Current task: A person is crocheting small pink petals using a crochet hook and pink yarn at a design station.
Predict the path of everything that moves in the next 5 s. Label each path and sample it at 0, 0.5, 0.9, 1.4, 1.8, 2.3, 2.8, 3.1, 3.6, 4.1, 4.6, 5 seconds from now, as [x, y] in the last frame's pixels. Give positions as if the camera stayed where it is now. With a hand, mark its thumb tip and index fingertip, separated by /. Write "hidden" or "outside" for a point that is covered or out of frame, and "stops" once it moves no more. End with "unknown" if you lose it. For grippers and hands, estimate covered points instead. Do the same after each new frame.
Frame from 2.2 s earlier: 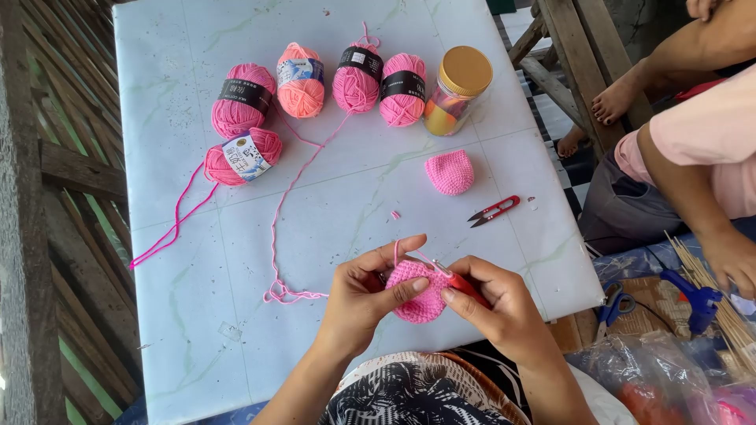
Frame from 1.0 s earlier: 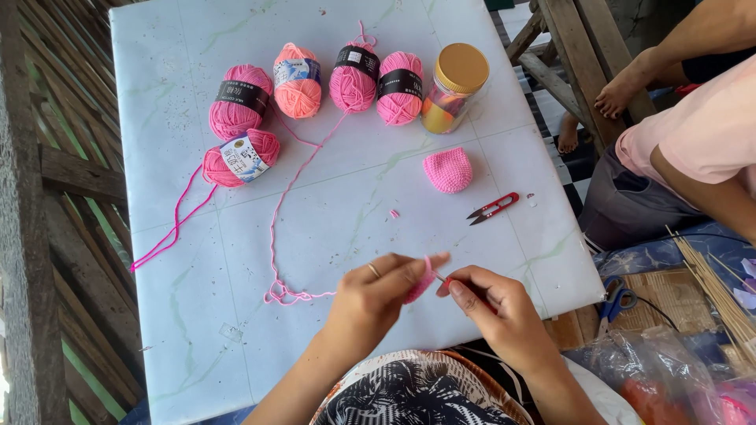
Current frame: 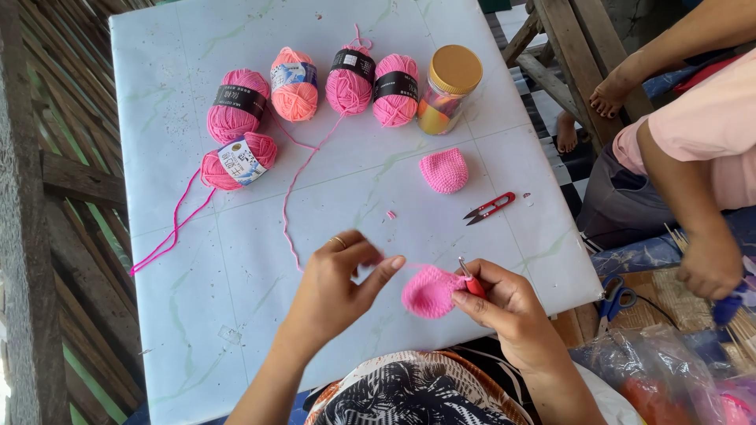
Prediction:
pink crochet petal in progress: [431, 293] [426, 304] [425, 300] [425, 295] [423, 288] [413, 296] [403, 292] [402, 292] [393, 277] [396, 285] [390, 309] [399, 327]
red-handled crochet hook: [474, 284] [464, 287] hidden hidden hidden [447, 287] [441, 286] [441, 279] [441, 268] [458, 278] [451, 282] [459, 296]
left hand: [400, 262]/[380, 272] [431, 287]/[426, 219] [426, 276]/[404, 204] [423, 270]/[406, 212] [419, 272]/[403, 236] [418, 279]/[380, 214] [410, 277]/[362, 212] [405, 274]/[353, 204] [401, 264]/[359, 204] [413, 269]/[363, 186] [407, 290]/[414, 218] [416, 312]/[429, 226]
right hand: [454, 295]/[460, 294] [449, 298]/[453, 300] [465, 290]/[443, 264] [478, 283]/[447, 265] [477, 288]/[439, 265] [436, 289]/[427, 278] [424, 279]/[412, 260] [424, 281]/[414, 260] [437, 269]/[434, 240] [450, 281]/[439, 269] [452, 281]/[444, 267] [459, 295]/[452, 277]

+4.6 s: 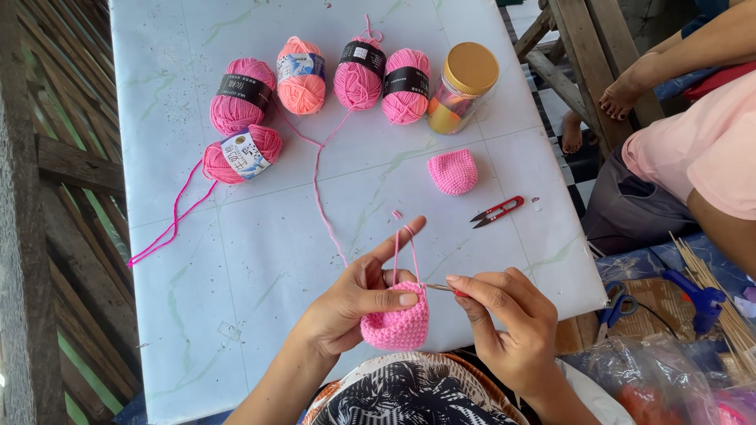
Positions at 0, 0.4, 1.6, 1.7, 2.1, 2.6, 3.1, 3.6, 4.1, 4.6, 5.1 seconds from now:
pink crochet petal in progress: [396, 318] [405, 337] [412, 337] [411, 323] [407, 318] [403, 314] [405, 306] [413, 310] [405, 303] [398, 295] [400, 295]
red-handled crochet hook: [459, 293] [469, 308] [465, 317] [453, 302] [457, 303] [463, 304] [482, 297] [449, 300] [442, 298] [472, 298] [460, 292]
left hand: [415, 300]/[422, 223] [425, 325]/[438, 232] [444, 331]/[422, 221] [439, 310]/[399, 209] [417, 289]/[451, 272] [425, 299]/[412, 220] [426, 296]/[414, 227] [431, 302]/[416, 242] [417, 296]/[428, 282] [411, 283]/[413, 241] [424, 284]/[436, 269]
right hand: [461, 291]/[453, 276] [469, 307]/[463, 289] [463, 321]/[439, 287] [454, 308]/[429, 284] [443, 293]/[438, 239] [461, 305]/[443, 281] [502, 301]/[445, 287] [449, 306]/[449, 296] [443, 301]/[431, 283] [469, 303]/[457, 288] [454, 289]/[454, 275]

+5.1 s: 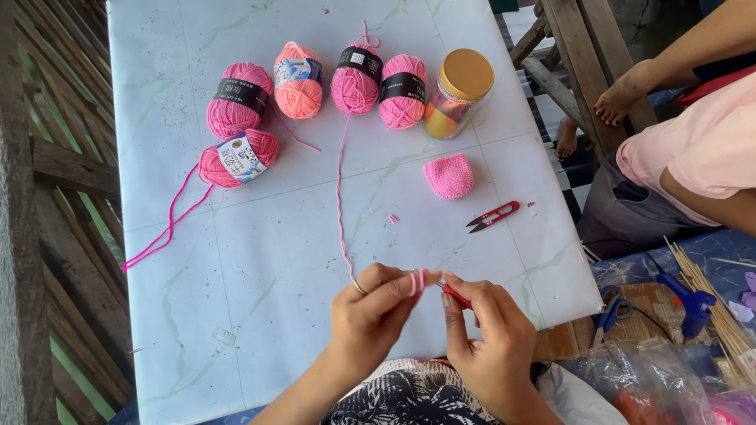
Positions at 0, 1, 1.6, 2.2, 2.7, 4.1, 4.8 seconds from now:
left hand: [418, 288]/[431, 273] [403, 278]/[406, 246] [418, 289]/[420, 286] [422, 286]/[437, 284] [419, 284]/[418, 257] [423, 285]/[423, 268] [408, 291]/[412, 256]

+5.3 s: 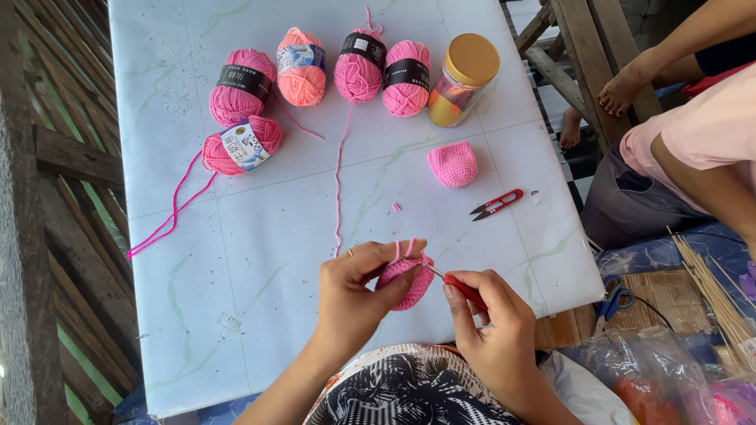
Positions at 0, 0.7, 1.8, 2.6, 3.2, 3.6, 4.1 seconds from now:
pink crochet petal in progress: [405, 282] [426, 279] [428, 296] [405, 283] [417, 288] [410, 278] [412, 274]
left hand: [411, 275]/[417, 245] [424, 274]/[426, 265] [428, 282]/[433, 274] [408, 266]/[410, 233] [421, 281]/[422, 243] [416, 270]/[413, 238] [413, 270]/[419, 243]
right hand: [451, 290]/[450, 281] [447, 288]/[440, 293] [452, 292]/[452, 283] [449, 282]/[452, 275] [443, 285]/[441, 285] [459, 281]/[450, 266] [457, 281]/[450, 267]

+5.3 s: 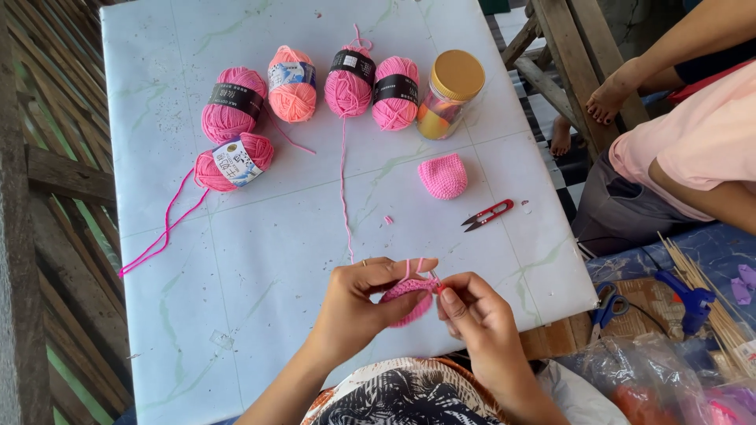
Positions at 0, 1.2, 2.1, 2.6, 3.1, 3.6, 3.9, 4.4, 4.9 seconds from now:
pink crochet petal in progress: [408, 301] [412, 284] [410, 316] [414, 298] [420, 304] [427, 310] [416, 318] [416, 326] [404, 299]
red-handled crochet hook: [442, 289] [436, 289] [473, 310] [465, 310] [442, 303] [440, 306] [463, 305] [454, 309] [464, 299]
left hand: [422, 295]/[430, 261] [429, 289]/[426, 263] [415, 297]/[416, 274] [431, 297]/[432, 284] [420, 299]/[428, 283] [424, 306]/[435, 292] [422, 300]/[426, 265] [426, 323]/[442, 264] [420, 292]/[410, 254]
right hand: [446, 294]/[439, 297] [439, 289]/[432, 290] [463, 315]/[466, 305] [457, 311]/[458, 306] [433, 304]/[436, 301] [445, 304]/[443, 317] [453, 309]/[456, 301] [441, 311]/[438, 314] [460, 303]/[445, 285]

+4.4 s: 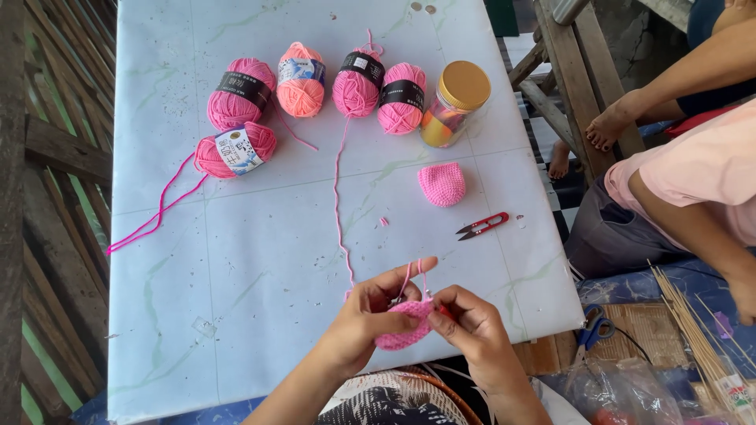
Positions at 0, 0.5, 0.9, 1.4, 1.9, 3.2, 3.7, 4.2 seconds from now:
pink crochet petal in progress: [404, 325] [394, 296] [399, 294] [407, 306] hidden [407, 286] hidden hidden
left hand: [415, 321]/[435, 264] [411, 290]/[404, 252] [414, 287]/[415, 267] [429, 299]/[421, 274] [415, 300]/[430, 279] [429, 285]/[432, 255] [420, 281]/[425, 278] [424, 297]/[439, 288]
right hand: [430, 312]/[427, 315] [450, 303]/[437, 284] [446, 297]/[439, 283] [437, 307]/[443, 292] [440, 300]/[430, 313] [437, 291]/[430, 300] [439, 296]/[429, 306] [448, 297]/[432, 304]

